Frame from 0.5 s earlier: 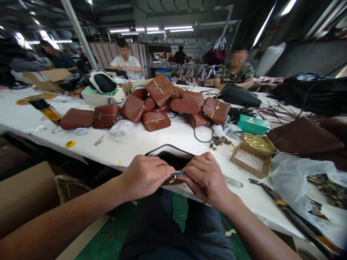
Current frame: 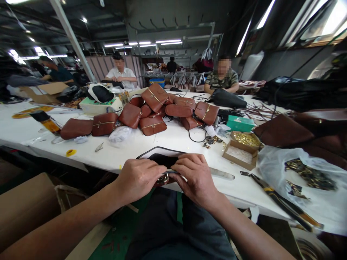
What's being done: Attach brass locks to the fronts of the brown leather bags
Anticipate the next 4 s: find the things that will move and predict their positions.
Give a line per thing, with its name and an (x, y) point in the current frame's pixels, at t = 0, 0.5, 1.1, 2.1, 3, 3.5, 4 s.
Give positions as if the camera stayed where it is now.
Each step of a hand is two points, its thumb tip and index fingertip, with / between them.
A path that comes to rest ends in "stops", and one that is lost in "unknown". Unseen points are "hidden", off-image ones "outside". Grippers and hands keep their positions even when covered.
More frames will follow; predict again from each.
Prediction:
brown leather bag: (162, 165) (149, 162) (175, 186) (175, 191) (174, 193) (173, 194) hidden
left hand: (160, 171)/(165, 171) (159, 174)/(160, 174) (188, 191)/(199, 192) (184, 204)/(189, 202) (184, 198)/(191, 186) (185, 198)/(191, 187) unknown
right hand: (174, 176)/(174, 171) (168, 171)/(167, 170) (196, 186)/(193, 182) (198, 190)/(198, 193) (195, 188)/(195, 195) (242, 178)/(238, 174) (244, 176)/(240, 173)

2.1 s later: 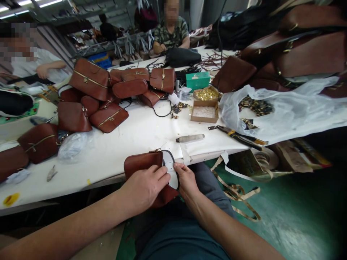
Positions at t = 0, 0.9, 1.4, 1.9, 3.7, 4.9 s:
small metal backing plate: (212, 128) (212, 128) (211, 127) (210, 127) (167, 163) hidden
grey metal hand tool: (190, 138) (190, 138) (190, 138) (190, 138) (190, 138) (166, 156)
left hand: (161, 187)/(166, 182) (165, 176)/(168, 163) (165, 176)/(168, 164) unknown
right hand: (174, 164)/(176, 166) (172, 162)/(175, 169) (209, 133)/(205, 131) (212, 130)/(208, 129) (170, 161)/(168, 160) (158, 148)/(164, 155)

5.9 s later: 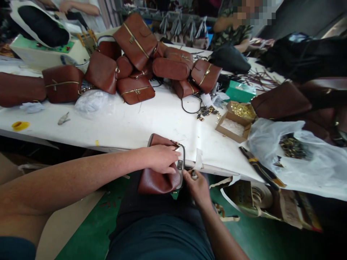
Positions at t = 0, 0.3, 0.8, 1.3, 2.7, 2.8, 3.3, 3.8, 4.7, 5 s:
brown leather bag: (163, 179) (163, 185) (201, 192) (196, 192) (200, 192) (198, 194) (200, 192) (175, 178) (179, 185) (178, 187)
small metal backing plate: hidden hidden hidden hidden hidden hidden hidden (176, 166) (185, 167) (185, 168)
grey metal hand tool: (192, 174) (196, 170) (192, 159) (197, 164) (201, 162) (202, 164) (189, 168) (206, 142) (210, 138) (210, 138)
white tape strip: (225, 181) (225, 181) hidden hidden hidden hidden hidden hidden (238, 187) (238, 185)
right hand: (185, 169)/(188, 178) (188, 175)/(188, 175) (192, 168)/(191, 169) (196, 145)/(192, 158) (209, 147)/(202, 160) (209, 148)/(202, 161) (194, 150)/(192, 165) (226, 153)/(225, 150) (243, 184)/(240, 187) (240, 185)/(237, 185)

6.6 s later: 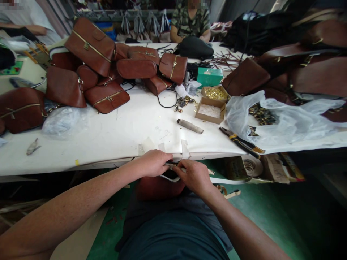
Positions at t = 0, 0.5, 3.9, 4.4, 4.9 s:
brown leather bag: (173, 68) (173, 68) (173, 68) (174, 59) (157, 90)
right hand: (175, 167)/(179, 170) (177, 169)/(179, 173) (172, 75)/(176, 69) (162, 67)/(165, 66) unknown

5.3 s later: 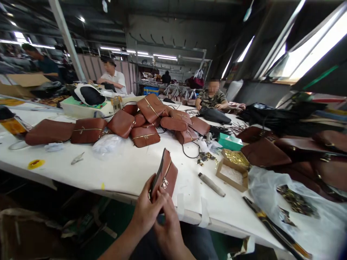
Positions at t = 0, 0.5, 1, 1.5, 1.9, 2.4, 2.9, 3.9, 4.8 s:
brass lock: hidden hidden (199, 164) (196, 189) (190, 202) (187, 201) (182, 199) (185, 212) (182, 202)
left hand: (164, 192)/(157, 176) (156, 172)/(154, 165) (168, 199)/(174, 189) (190, 201)/(185, 189) (190, 199)/(187, 197) (187, 196)/(185, 196) (183, 195)/(179, 197) (182, 217)/(184, 214) (170, 197)/(173, 186)
right hand: (157, 209)/(160, 190) (204, 165)/(202, 161) (201, 167)/(198, 162) (199, 190)/(197, 182) (198, 213)/(196, 200) (187, 214)/(191, 199) (180, 210)/(183, 198) (186, 216)/(187, 217) (183, 205)/(185, 210)

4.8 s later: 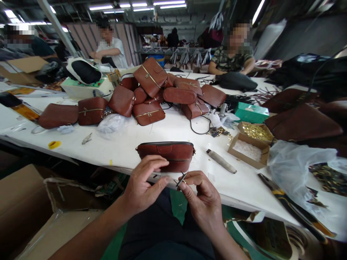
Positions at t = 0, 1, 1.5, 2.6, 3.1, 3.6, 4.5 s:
brown leather bag: (166, 156) (169, 153) (166, 155) (165, 157) (167, 157) (169, 158) (151, 186)
brass lock: (181, 181) (166, 154) (167, 160) (164, 157) (166, 156) (165, 154) (154, 161)
left hand: (168, 175)/(170, 164) (158, 152)/(165, 146) (155, 152)/(164, 150) (156, 158)/(162, 158) (158, 158)/(161, 160) (161, 161)/(166, 158) (153, 166)/(156, 161)
right hand: (182, 184)/(184, 189) (167, 157)/(168, 160) (168, 160)/(169, 164) (165, 156)/(168, 163) (167, 156)/(170, 163) (167, 157)/(168, 161) (157, 167)/(158, 170)

